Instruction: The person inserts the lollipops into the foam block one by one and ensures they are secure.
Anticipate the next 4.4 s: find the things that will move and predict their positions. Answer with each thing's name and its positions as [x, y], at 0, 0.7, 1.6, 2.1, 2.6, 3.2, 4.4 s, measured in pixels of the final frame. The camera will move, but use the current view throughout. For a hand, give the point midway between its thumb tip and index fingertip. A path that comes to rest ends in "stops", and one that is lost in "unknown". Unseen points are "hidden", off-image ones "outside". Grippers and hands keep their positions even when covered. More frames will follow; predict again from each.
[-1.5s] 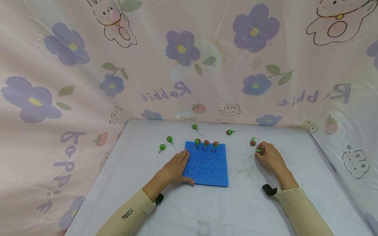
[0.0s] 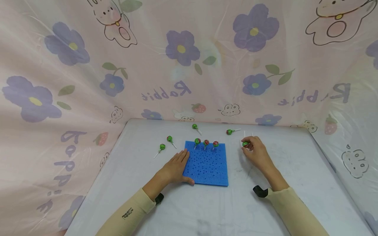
green and red lollipop: [246, 144] [236, 143] [226, 142] [220, 142] [215, 143] [208, 144] [201, 147]
right hand: [245, 146] [237, 144] [225, 142] [221, 144] [214, 146] [208, 147] [201, 150]

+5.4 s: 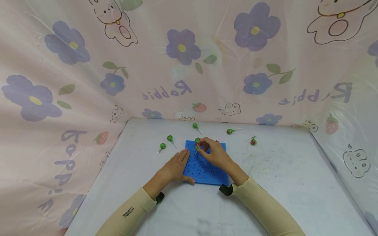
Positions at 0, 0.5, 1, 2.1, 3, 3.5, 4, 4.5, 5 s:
right hand: [199, 148] [197, 149] [197, 150] [202, 149] [223, 145] [238, 142] [250, 140] [254, 140] [253, 143]

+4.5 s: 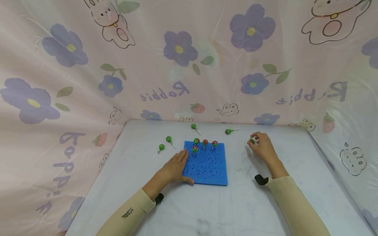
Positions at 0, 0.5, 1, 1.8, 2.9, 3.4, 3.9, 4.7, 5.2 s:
green and red lollipop: [252, 141] [252, 142] [252, 142] [248, 141] [243, 137] [239, 136] [233, 137] [219, 144] [214, 147]
right hand: [252, 140] [251, 142] [250, 144] [250, 142] [243, 137] [241, 136] [234, 138] [222, 145] [215, 148]

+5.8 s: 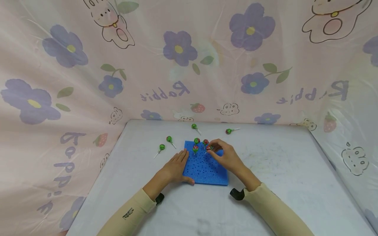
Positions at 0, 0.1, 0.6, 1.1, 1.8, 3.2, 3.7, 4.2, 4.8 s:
right hand: [210, 150] [209, 150] [207, 150] [206, 151] [206, 152] [215, 150] [226, 140] [232, 135] [233, 134]

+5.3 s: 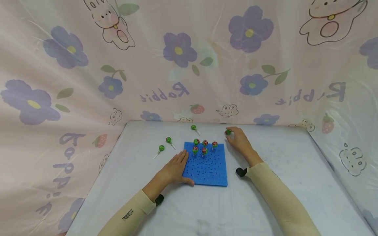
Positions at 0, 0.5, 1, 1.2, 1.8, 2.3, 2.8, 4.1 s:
green and red lollipop: [228, 132] [229, 133] [231, 137] [230, 137] [230, 137] [231, 138] [229, 141] [220, 148]
right hand: [229, 133] [230, 134] [231, 138] [231, 138] [230, 137] [231, 139] [230, 141] [221, 150]

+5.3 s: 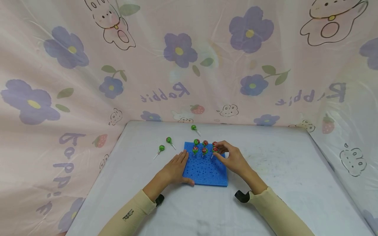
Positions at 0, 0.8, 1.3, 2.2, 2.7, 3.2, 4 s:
right hand: [216, 152] [215, 152] [215, 153] [214, 154] [214, 154] [217, 154] [223, 160]

